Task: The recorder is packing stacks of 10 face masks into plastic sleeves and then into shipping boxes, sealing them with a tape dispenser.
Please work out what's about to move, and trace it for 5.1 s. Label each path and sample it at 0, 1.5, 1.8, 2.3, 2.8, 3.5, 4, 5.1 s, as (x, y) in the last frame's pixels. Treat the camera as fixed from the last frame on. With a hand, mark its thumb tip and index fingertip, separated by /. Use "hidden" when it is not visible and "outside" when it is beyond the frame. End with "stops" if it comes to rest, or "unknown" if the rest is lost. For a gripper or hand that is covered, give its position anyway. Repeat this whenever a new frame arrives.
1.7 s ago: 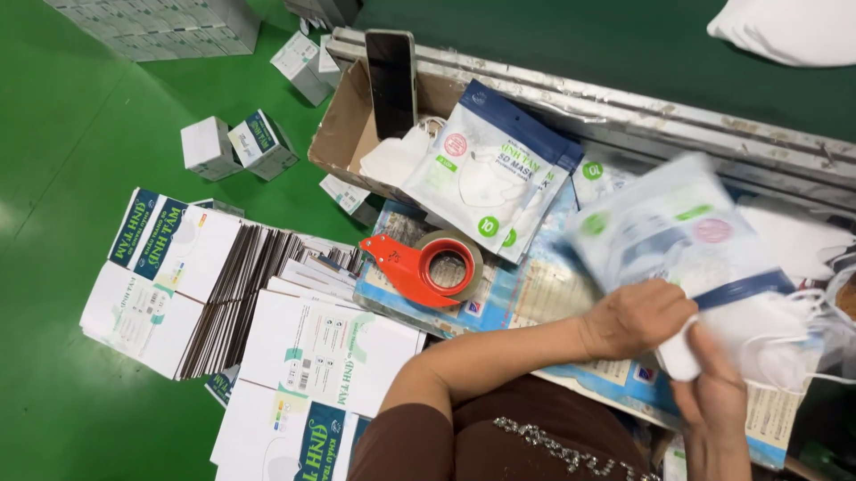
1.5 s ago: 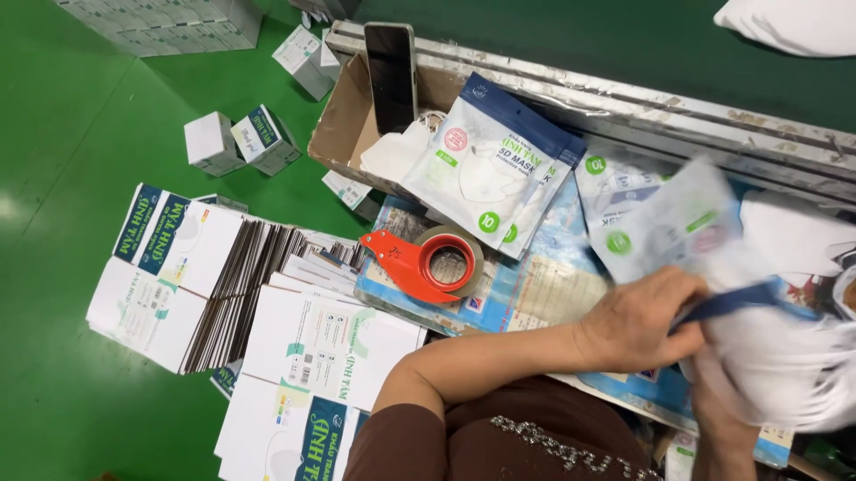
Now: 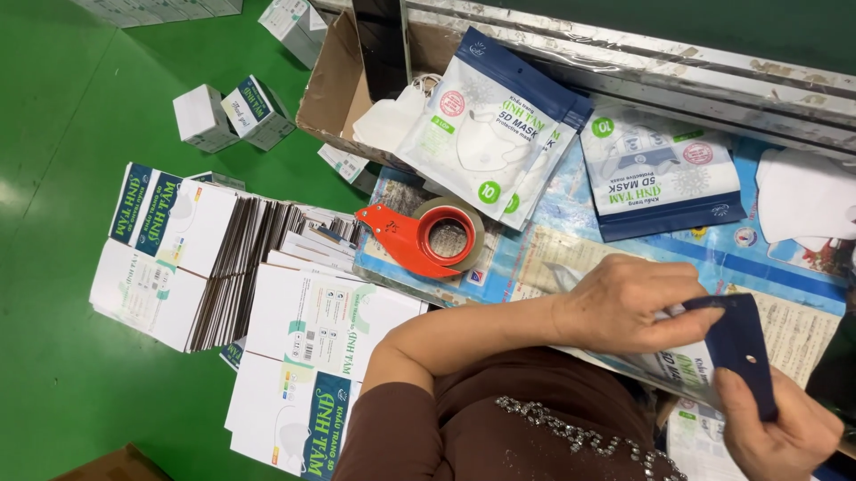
plastic mask sleeve: (682, 347) (543, 125) (548, 161) (574, 174) (574, 174) (582, 177) (534, 133) (430, 79)
stack of white face masks: hidden outside (658, 118) (642, 278) (698, 320) (674, 269) (654, 226) (729, 289)
plastic mask sleeve: (662, 174) (662, 174) (662, 174) (662, 174) (662, 174) (662, 174) (662, 174) (646, 157)
left hand: (711, 323)/(692, 317) (538, 150)/(527, 106) (623, 180)/(619, 133) (617, 311)/(632, 267) (611, 282)/(642, 297) (559, 214)/(544, 163) (482, 111)/(479, 89) (637, 207)/(637, 203)
right hand: (725, 369)/(739, 357) outside (707, 171)/(725, 125) (626, 305)/(640, 276) (681, 347)/(693, 300) (624, 285)/(621, 278) (621, 247)/(644, 215) (681, 292)/(691, 284)

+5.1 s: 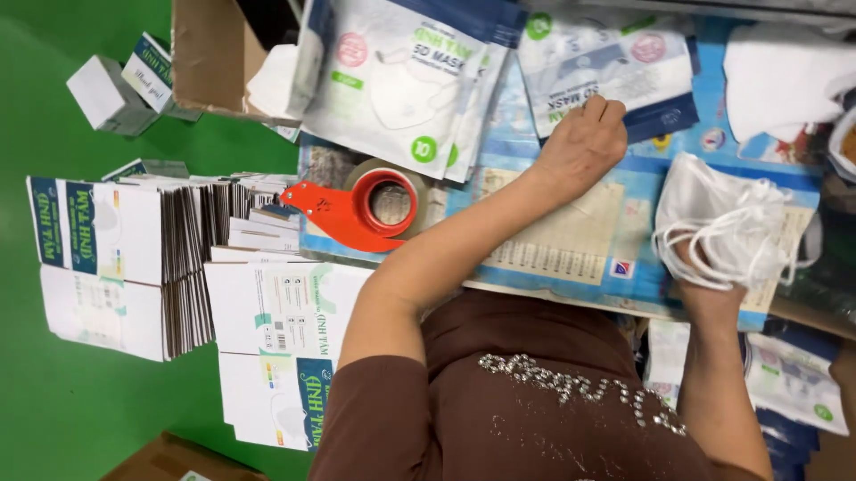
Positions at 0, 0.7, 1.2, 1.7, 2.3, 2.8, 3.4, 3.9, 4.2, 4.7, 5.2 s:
white printed shipping box: (281, 350) (281, 350) (281, 350) (281, 350) (281, 350) (281, 350) (281, 350) (281, 350) (324, 382) outside outside
stack of white face masks: (722, 224) (710, 168) (755, 203) (695, 266) hidden hidden hidden hidden hidden hidden hidden
plastic mask sleeve: (609, 77) (628, 89) (665, 107) (636, 215) (663, 278) (608, 254) hidden hidden hidden hidden hidden
left hand: (607, 138)/(606, 133) (646, 119)/(642, 114) (666, 189)/(669, 188) (682, 279)/(687, 243) (679, 262)/(677, 245) (608, 219)/(600, 199) (206, 113)/(203, 115) (258, 285)/(250, 285) (284, 382)/(251, 393) outside (302, 469)/(324, 424)
right hand: (668, 225)/(678, 215) (655, 188)/(653, 178) (691, 208)/(713, 181) (660, 279)/(662, 254) (695, 261)/(703, 245) (685, 285)/(687, 267) (527, 288)/(517, 268) (461, 340)/(441, 319) (422, 361)/(413, 337) (407, 367)/(387, 335) (288, 336)/(244, 254)

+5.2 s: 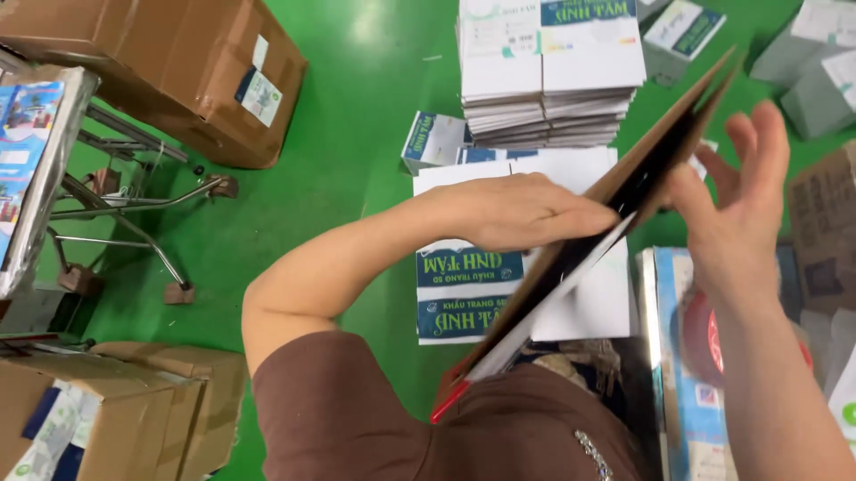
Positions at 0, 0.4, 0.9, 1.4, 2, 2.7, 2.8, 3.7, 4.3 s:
red tape dispenser: (709, 334) (709, 334) (709, 334) (709, 334) (709, 334) (724, 275) (725, 271) (592, 240) (561, 187)
white printed shipping box: (602, 227) (597, 234) (578, 214) (599, 218) (552, 219) (565, 224) (564, 226) (522, 273) (546, 272)
left hand: (597, 227)/(601, 230) (514, 106)/(520, 115) (640, 244)/(666, 203) (530, 130)/(571, 141) (517, 207)/(509, 142) (530, 179)/(527, 147) (539, 184)/(539, 150) (494, 136)/(499, 150) (488, 219)/(499, 189)
right hand: (668, 172)/(766, 107) (734, 336)/(743, 253) (646, 324)/(618, 280) (638, 262)/(689, 209) (599, 275)/(582, 258) unknown

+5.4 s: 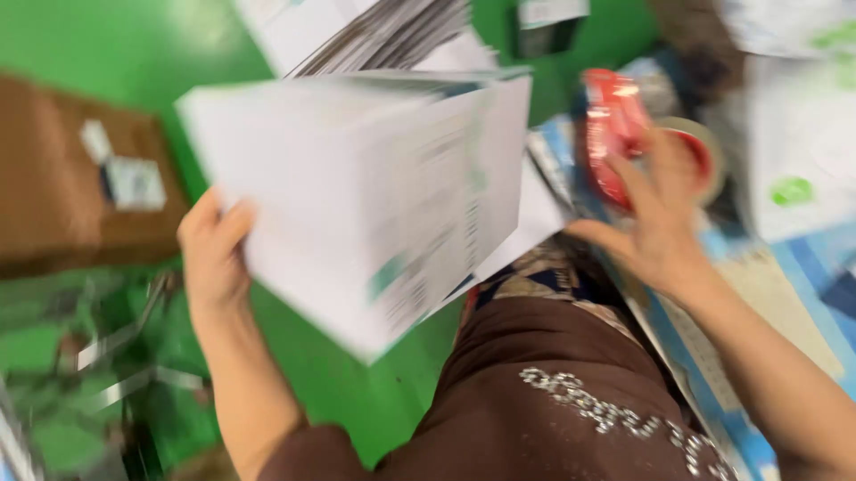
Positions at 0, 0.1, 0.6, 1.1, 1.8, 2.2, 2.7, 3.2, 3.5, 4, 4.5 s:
white printed shipping box: (368, 200) (327, 208) (345, 122) (383, 81) stops
stack of white face masks: hidden hidden hidden outside (801, 312) (798, 343) (752, 374) outside outside outside hidden
plastic mask sleeve: hidden outside outside outside outside outside outside outside outside outside (809, 360)
left hand: (265, 203)/(268, 182) (286, 221)/(286, 193) (276, 174)/(274, 140) (373, 182)/(361, 161) (786, 330)/(835, 292) (734, 355)/(788, 329) (769, 339)/(811, 350) outside outside outside (852, 446)/outside
right hand: (571, 227)/(599, 153) (518, 241)/(545, 152) (587, 133)/(651, 19) outside (742, 333)/(792, 311) (771, 365)/(830, 352) (740, 371)/(773, 356) outside outside outside (814, 415)/(833, 404)

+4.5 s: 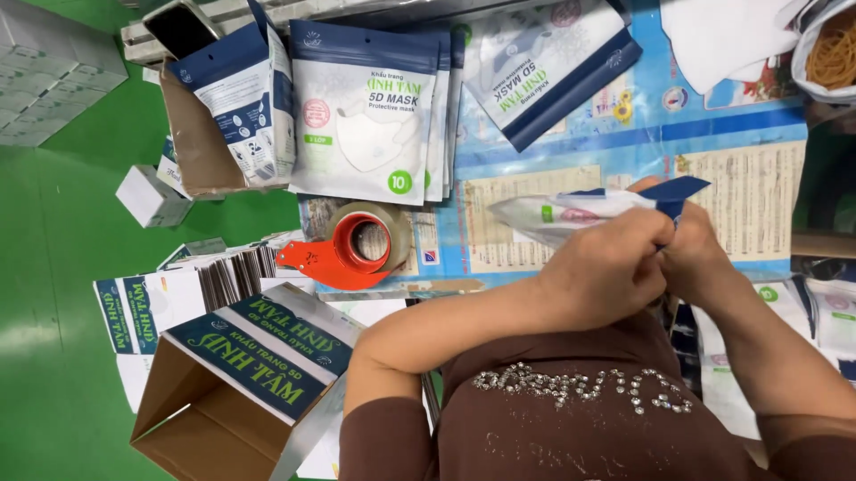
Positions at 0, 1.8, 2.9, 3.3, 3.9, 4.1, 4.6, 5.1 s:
plastic mask sleeve: (602, 214) (372, 151) (370, 131) stops
stack of white face masks: hidden hidden (578, 209) (597, 281) (679, 142) (670, 134) (658, 105) (694, 184)
plastic mask sleeve: (551, 69) (551, 69) (551, 69) (551, 69) (547, 71) (544, 62) (543, 84) (579, 97)
left hand: (650, 260)/(657, 236) (327, 84)/(294, 63) (558, 278)/(573, 223) (578, 283)/(590, 232) (555, 125)/(563, 102) (561, 116)/(559, 113) (569, 119)/(567, 109) (627, 173)/(613, 147)

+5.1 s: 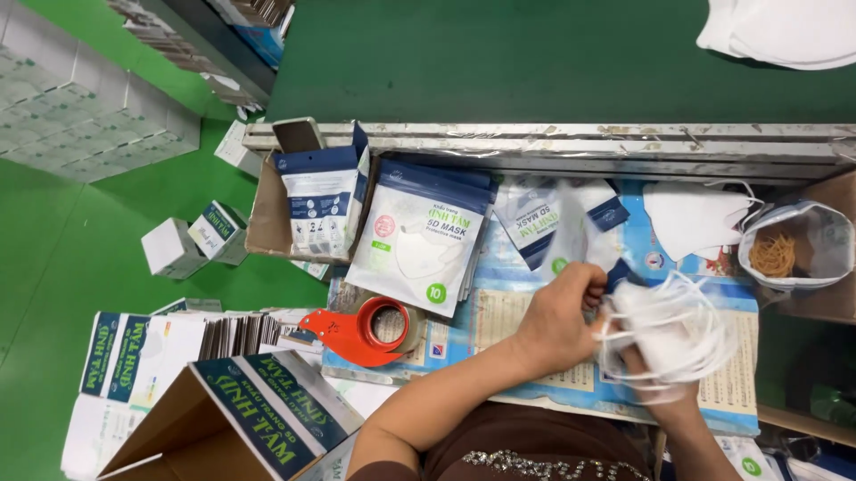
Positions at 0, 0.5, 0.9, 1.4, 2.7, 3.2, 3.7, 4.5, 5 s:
plastic mask sleeve: (582, 247) (603, 338) (601, 393) (526, 341) hidden hidden hidden hidden hidden
bundle of filled mask sleeves: (427, 238) (427, 238) (427, 238) (427, 238) (436, 224) (470, 246) (579, 353) (176, 453) outside
left hand: (614, 311)/(604, 288) (649, 405)/(646, 360) (630, 388)/(625, 375) (517, 318)/(503, 319) (383, 210)/(385, 209) (436, 246)/(379, 199) (533, 377)/(491, 329) (186, 460)/(172, 459) (234, 423)/(219, 412)
right hand: (637, 315)/(637, 297) (637, 376)/(646, 345) (656, 396)/(659, 374) (576, 386)/(582, 375) (439, 254)/(479, 205) (485, 274)/(494, 247) (587, 410)/(568, 345) (501, 331)/(492, 314) (495, 133)/(519, 72)

